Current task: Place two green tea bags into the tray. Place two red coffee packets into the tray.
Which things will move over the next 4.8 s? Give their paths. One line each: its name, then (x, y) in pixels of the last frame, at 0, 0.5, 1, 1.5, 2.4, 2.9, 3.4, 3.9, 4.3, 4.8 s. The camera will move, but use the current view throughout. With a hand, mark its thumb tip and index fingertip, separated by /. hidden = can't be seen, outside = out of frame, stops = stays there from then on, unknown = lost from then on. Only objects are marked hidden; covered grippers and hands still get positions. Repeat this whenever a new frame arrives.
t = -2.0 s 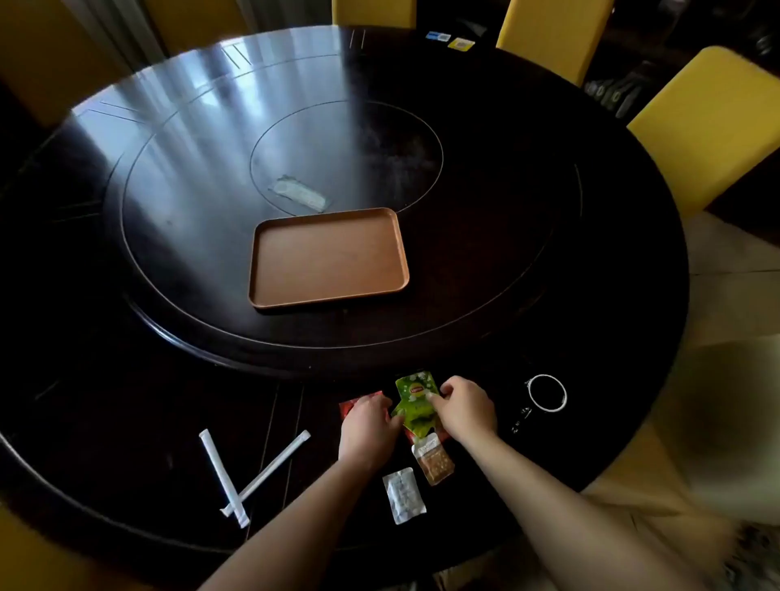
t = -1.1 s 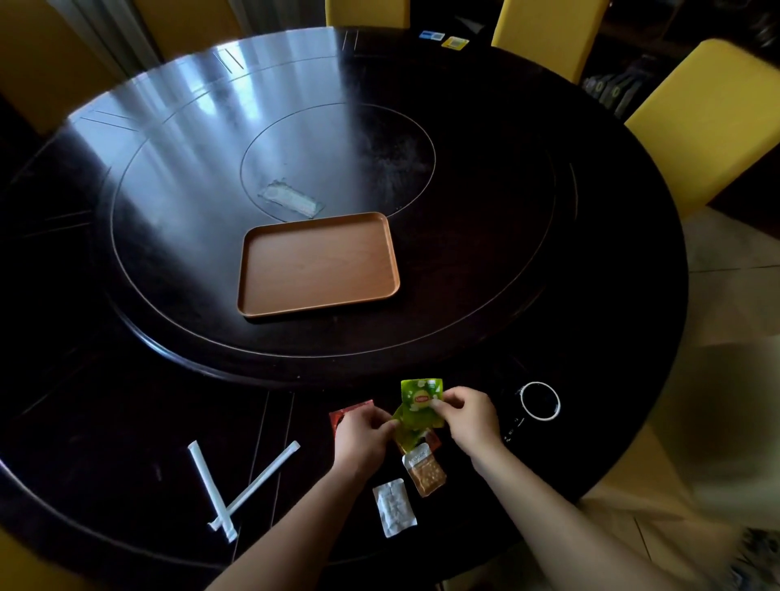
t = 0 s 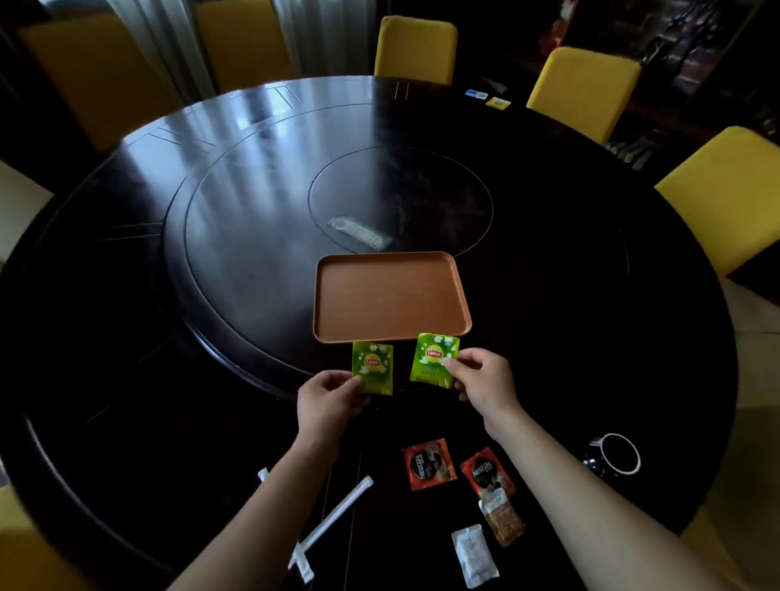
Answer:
green tea bag: (373, 367) (360, 311) (355, 298) (352, 291) (345, 274) stops
green tea bag: (435, 359) (417, 308) (400, 299) (386, 289) (373, 273) stops
red coffee packet: (486, 473) (486, 473) (486, 473) (486, 473) (486, 473) (486, 473) (486, 473) (480, 472) (470, 472) (474, 475)
left hand: (358, 379)/(357, 380) (349, 316)/(345, 318) (346, 302)/(334, 294) (353, 307)/(354, 295) (343, 286)/(345, 284) (343, 293)/(342, 284) (363, 348)/(364, 337) (427, 491)/(427, 474) (438, 475)/(421, 435) (421, 475)/(415, 457)
right hand: (448, 361)/(448, 364) (425, 304)/(428, 308) (409, 296)/(420, 286) (384, 297)/(390, 285) (374, 280)/(377, 268) (378, 277)/(382, 266) (407, 321)/(410, 314) (504, 481)/(501, 467) (490, 477)/(476, 445) (493, 476)/(482, 436)

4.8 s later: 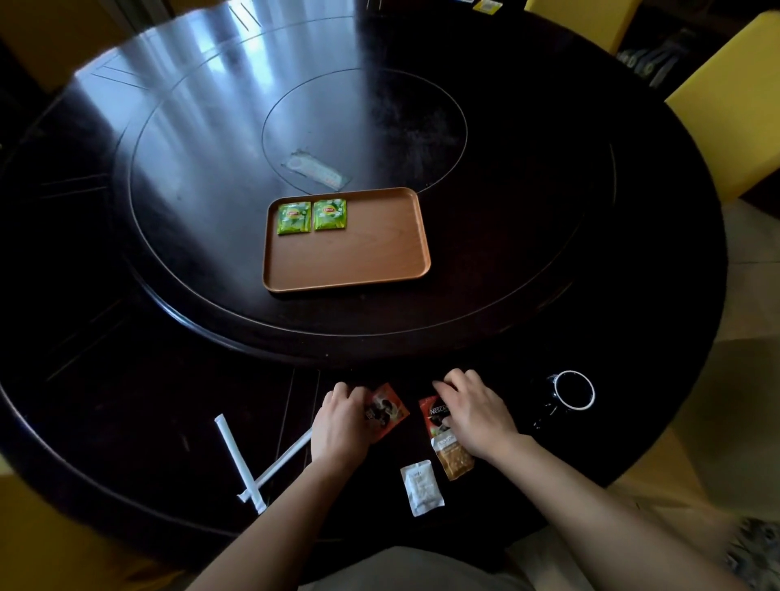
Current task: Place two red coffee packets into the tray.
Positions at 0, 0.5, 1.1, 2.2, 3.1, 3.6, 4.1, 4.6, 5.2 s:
red coffee packet: (384, 411) (381, 413) (335, 354) (317, 279) (302, 266) (298, 257) stops
red coffee packet: (438, 414) (460, 387) (420, 317) (365, 253) (341, 253) (332, 250) stops
left hand: (372, 416)/(368, 400) (364, 409)/(367, 412) (307, 353)/(312, 355) (310, 250)/(325, 244) (300, 288)/(307, 270) (297, 266)/(302, 268) (296, 265)/(300, 264) (295, 264)/(296, 253) (297, 261)/(294, 252)
right hand: (445, 415)/(437, 377) (468, 381)/(468, 382) (432, 307)/(429, 306) (364, 244)/(369, 232) (340, 263)/(343, 248) (333, 261)/(338, 248) (331, 257)/(335, 242) stops

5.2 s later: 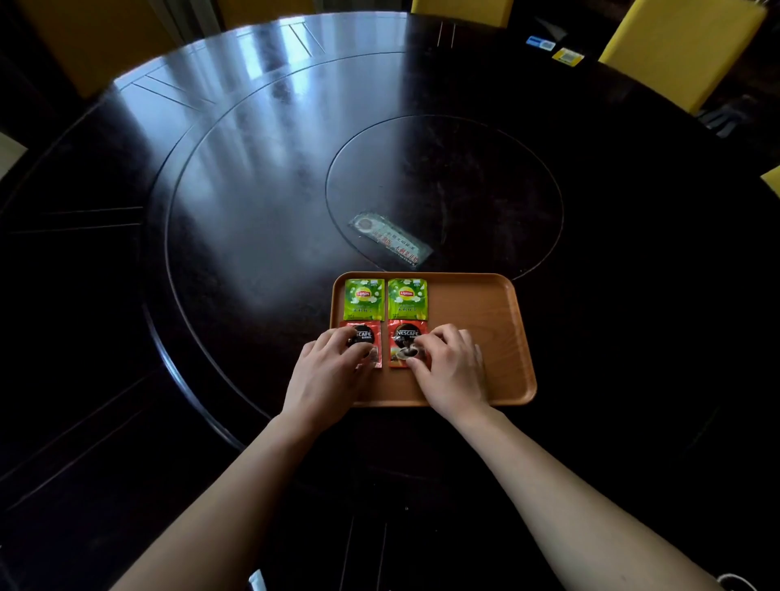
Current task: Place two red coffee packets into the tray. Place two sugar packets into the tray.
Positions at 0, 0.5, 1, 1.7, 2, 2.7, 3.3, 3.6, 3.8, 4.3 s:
brown sugar packet: hidden hidden outside outside outside outside outside outside outside (406, 403)
brown sugar packet with white back: hidden hidden outside outside outside outside outside outside outside (320, 508)
left hand: (369, 363)/(364, 349) (367, 372)/(366, 354) (400, 545)/(404, 515) outside outside outside outside outside (390, 573)/(404, 574) (312, 477)/(323, 477)
right hand: (409, 360)/(420, 342) (418, 368)/(426, 347) (502, 518)/(501, 497) outside outside outside outside outside (557, 588)/(551, 587) (426, 407)/(423, 404)

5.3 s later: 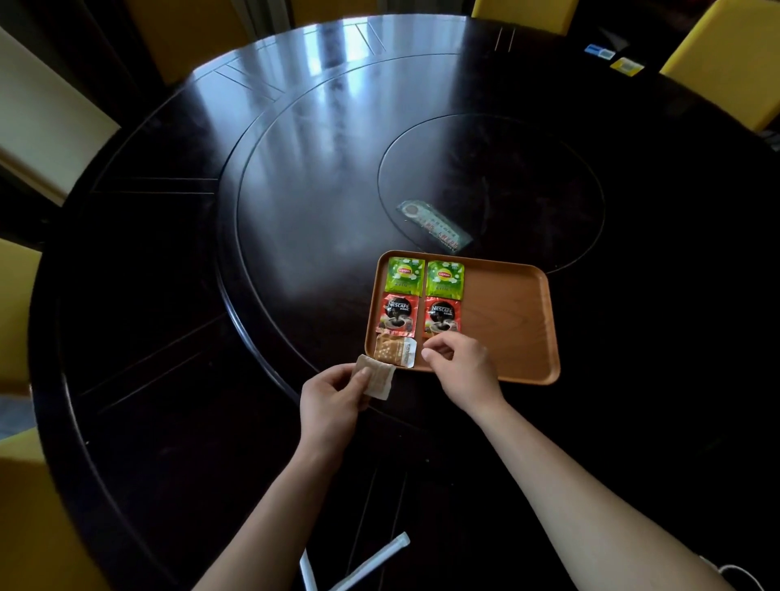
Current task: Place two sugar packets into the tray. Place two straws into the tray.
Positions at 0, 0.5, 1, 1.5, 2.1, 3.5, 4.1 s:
brown sugar packet with white back: (374, 377) (474, 355) (472, 353) (475, 352) (467, 360) (436, 356) (437, 351)
left hand: (368, 367)/(377, 367) (411, 346)/(406, 335) (369, 336)/(359, 317) (365, 339)/(358, 318) (365, 339)/(358, 319) (366, 338)/(360, 320) (333, 419)/(332, 404)
right hand: (426, 350)/(422, 349) (483, 354)/(481, 360) (483, 354)/(483, 351) (489, 349)/(472, 335) (478, 366)/(469, 349) (443, 356)/(455, 352) (445, 421)/(447, 417)

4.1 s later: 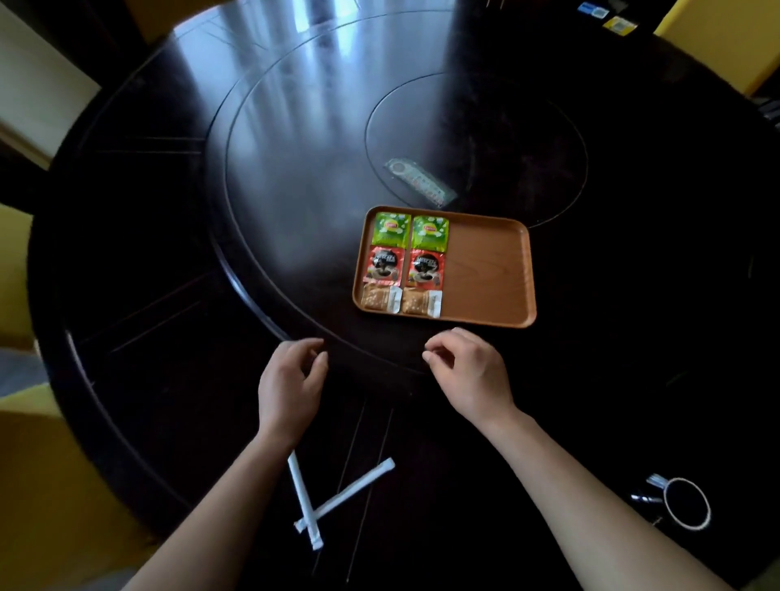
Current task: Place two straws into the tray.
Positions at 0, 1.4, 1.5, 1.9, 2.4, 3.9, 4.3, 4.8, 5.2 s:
white paper-wrapped straw: (305, 500) (300, 481) (306, 475) (363, 424) (443, 336) (480, 270) (483, 264) (491, 255) (494, 247)
white paper-wrapped straw: (345, 495) (376, 471) (386, 463) (435, 425) (514, 343) (514, 266) (517, 264) (520, 257) (520, 253)
left hand: (323, 356)/(321, 343) (292, 461)/(297, 469) (302, 452)/(306, 461) (367, 399)/(367, 408) (443, 308)/(445, 315) (481, 286)/(476, 265) (479, 285)/(476, 262) (476, 279)/(471, 255) (374, 264)/(361, 259)
right hand: (426, 355)/(428, 352) (389, 474)/(390, 481) (400, 471)/(401, 475) (440, 430)/(445, 431) (508, 351)/(515, 348) (499, 283)/(499, 274) (500, 281)/(502, 271) (507, 274)/(509, 262) (536, 294)/(547, 291)

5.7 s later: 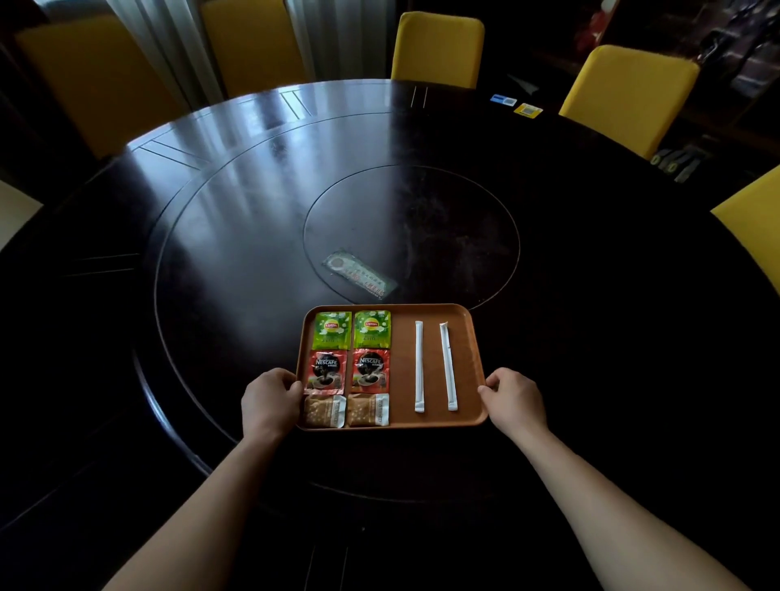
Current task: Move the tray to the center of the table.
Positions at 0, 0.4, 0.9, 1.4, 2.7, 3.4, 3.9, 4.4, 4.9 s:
brown rectangular tray: (390, 366) (398, 346) (409, 291) (406, 272) (399, 246) (396, 226) stops
left hand: (298, 383)/(302, 386) (304, 361)/(308, 362) (326, 300)/(327, 304) (329, 284)/(330, 288) (347, 288)/(326, 275) (347, 264)/(325, 253) (346, 264)/(326, 252) (372, 327)/(358, 305) (479, 459)/(471, 414)
right hand: (483, 384)/(487, 389) (488, 363)/(490, 367) (491, 306)/(492, 310) (480, 284)/(483, 289) (455, 283)/(468, 274) (449, 257)/(463, 247) (449, 257)/(463, 246) (467, 289)/(476, 277) (578, 514)/(578, 502)

